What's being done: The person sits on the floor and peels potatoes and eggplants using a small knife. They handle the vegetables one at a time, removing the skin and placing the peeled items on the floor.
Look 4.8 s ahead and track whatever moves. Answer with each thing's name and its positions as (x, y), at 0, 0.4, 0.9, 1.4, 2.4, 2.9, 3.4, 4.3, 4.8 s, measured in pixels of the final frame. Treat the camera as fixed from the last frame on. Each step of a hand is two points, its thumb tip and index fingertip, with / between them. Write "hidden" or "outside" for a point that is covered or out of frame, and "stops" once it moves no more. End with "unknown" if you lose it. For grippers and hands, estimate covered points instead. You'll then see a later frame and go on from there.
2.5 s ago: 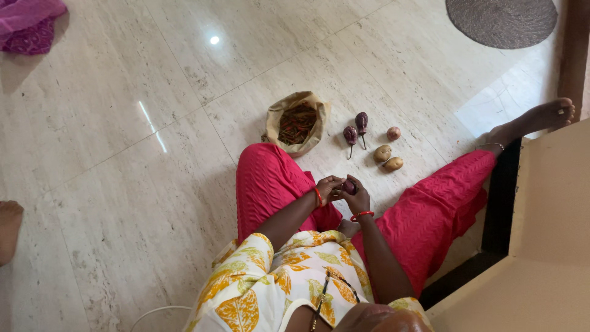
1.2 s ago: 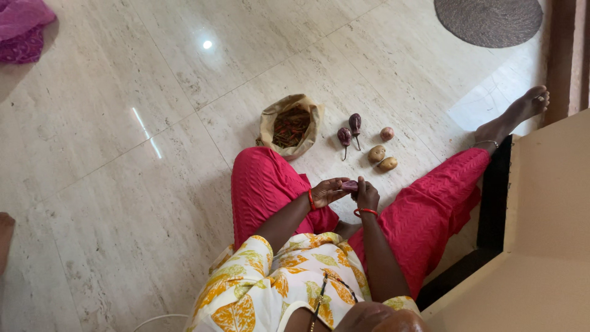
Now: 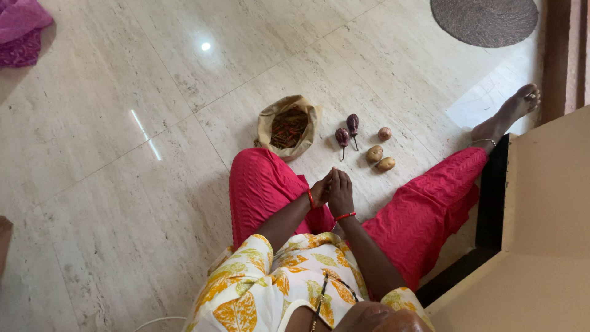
small purple eggplant: (332, 184) (332, 180) (336, 178) (346, 185) (338, 183) (336, 181) (337, 184) (338, 180) (336, 176)
left hand: (333, 168)/(337, 180) (329, 167)/(334, 181) (330, 168)/(343, 178) (343, 180)/(347, 183) (338, 173)/(339, 179) (336, 169)/(340, 177) (341, 171)/(339, 178) (338, 169)/(339, 176) (331, 166)/(341, 179)
right hand: (332, 187)/(334, 169) (330, 179)/(332, 171) (341, 174)/(341, 176) (350, 172)/(352, 178) (335, 183)/(343, 171) (332, 185)/(343, 180) (330, 188)/(341, 178) (333, 182)/(342, 173) (341, 174)/(344, 178)

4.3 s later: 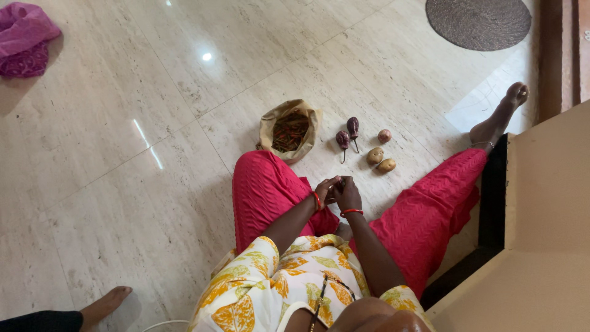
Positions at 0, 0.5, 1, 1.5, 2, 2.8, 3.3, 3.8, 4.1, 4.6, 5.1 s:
small purple eggplant: (338, 184) (336, 181) (345, 185) (341, 183) (335, 186) (332, 185) (327, 188) (350, 184) (344, 179) (345, 183) (333, 183)
left hand: (338, 173)/(339, 181) (331, 171)/(341, 184) (342, 179)/(345, 184) (342, 178)/(344, 180) (335, 169)/(344, 179) (332, 172)/(342, 189) (320, 173)/(337, 188) (342, 179)/(344, 183) (335, 173)/(343, 175) (340, 180)/(346, 177) (333, 172)/(332, 177)
right hand: (333, 186)/(342, 178) (341, 178)/(344, 183) (353, 176)/(354, 183) (346, 182)/(346, 174) (335, 185)/(338, 172) (329, 183)/(331, 175) (329, 176)/(327, 177) (366, 167)/(349, 180) (357, 163)/(349, 175) (345, 170)/(351, 179) (335, 177)/(336, 173)

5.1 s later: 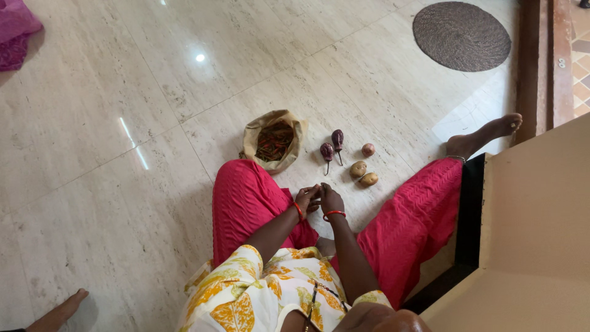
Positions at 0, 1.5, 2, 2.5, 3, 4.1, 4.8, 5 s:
small purple eggplant: (319, 193) (313, 194) (317, 195) (329, 193) (331, 193) (318, 192) stops
left hand: (319, 182)/(318, 187) (312, 184)/(321, 191) (315, 183)/(325, 194) (322, 185)/(329, 193) (327, 192)/(330, 187) (318, 185)/(320, 188) (325, 197)/(317, 182) (325, 198)/(318, 186)
right hand: (320, 187)/(322, 183) (312, 197)/(313, 185) (311, 196)/(321, 195) (342, 179)/(332, 189) (344, 181)/(332, 191) (326, 185)/(321, 182) (327, 190)/(323, 189) (329, 187)/(325, 185)

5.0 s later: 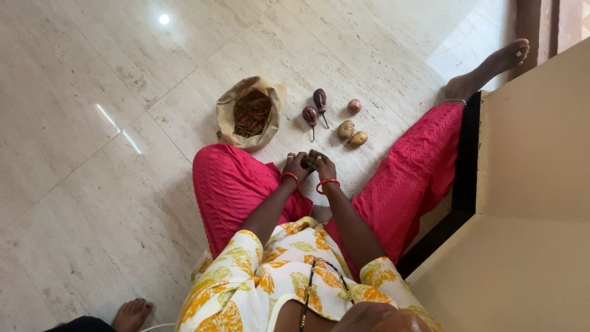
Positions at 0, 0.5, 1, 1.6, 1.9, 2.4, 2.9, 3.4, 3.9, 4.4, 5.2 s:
small purple eggplant: (305, 161) (310, 160) (309, 162) (323, 162) (325, 162) (304, 151) (307, 154) (313, 161) (324, 155) (312, 160) (320, 159)
left hand: (316, 165)/(307, 153) (314, 152)/(314, 154) (312, 149)/(314, 156) (317, 153)/(318, 152) (320, 157)/(314, 157) (308, 149)/(302, 142) (307, 145)/(312, 141) (319, 154)/(314, 154) (303, 185)/(301, 178) (305, 145)/(310, 150) (317, 160)/(323, 149)
right hand: (319, 153)/(315, 151) (316, 161)/(312, 147) (307, 169)/(311, 150) (333, 147)/(329, 155) (337, 144)/(335, 155) (311, 160)/(309, 146) (306, 163)/(310, 143) (309, 162)/(314, 150) (312, 156)/(322, 150) (318, 149)/(319, 156) (325, 146)/(322, 147)

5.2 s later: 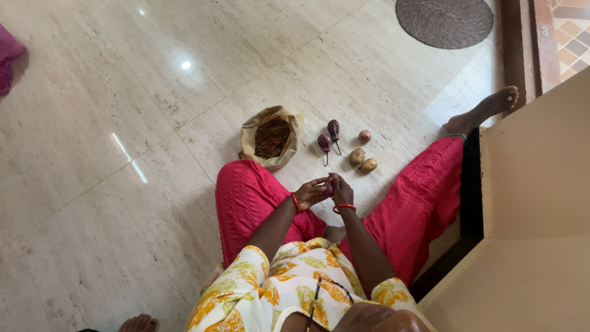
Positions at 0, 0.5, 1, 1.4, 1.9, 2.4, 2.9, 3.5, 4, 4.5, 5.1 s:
small purple eggplant: (329, 186) (321, 184) (325, 185) (326, 184) (319, 182) (313, 185) (318, 187) (322, 186) (314, 183) (315, 186) (321, 187)
left hand: (326, 187)/(332, 177) (321, 178)/(319, 172) (326, 182)/(330, 174) (325, 184)/(330, 175) (319, 177)/(322, 176) (315, 173)/(319, 175) (322, 177)/(324, 182) (321, 182)/(324, 175) (312, 175)/(310, 169) (316, 171)/(319, 173) (320, 175)/(324, 177)
right hand: (334, 174)/(331, 175) (324, 195)/(328, 178) (325, 182)/(328, 170) (328, 178)/(327, 171) (322, 178)/(321, 171) (314, 185)/(315, 171) (320, 179)/(319, 173) (327, 175)/(324, 174) (319, 185)/(320, 174) stops

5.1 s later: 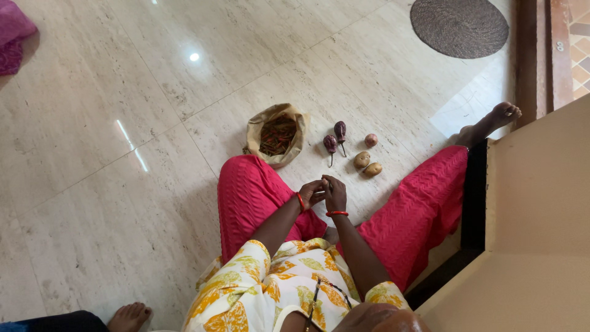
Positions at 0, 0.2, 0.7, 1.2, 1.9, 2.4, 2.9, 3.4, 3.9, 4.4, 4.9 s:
left hand: (325, 176)/(328, 178) (325, 176)/(330, 178) (313, 168)/(325, 171) (330, 179)/(331, 178) (319, 173)/(314, 169) (324, 177)/(328, 175) (327, 180)/(328, 177) (328, 180)/(331, 175) (325, 179)/(330, 175) (319, 173)/(321, 170) (326, 177)/(328, 174)
right hand: (325, 181)/(325, 176) (324, 180)/(325, 177) (323, 181)/(327, 174) (344, 174)/(340, 180) (322, 187)/(322, 175) (322, 186)/(327, 173) (332, 179)/(333, 176) (327, 180)/(331, 174) (331, 178)/(330, 175) (324, 193)/(320, 178) (327, 186)/(327, 177)

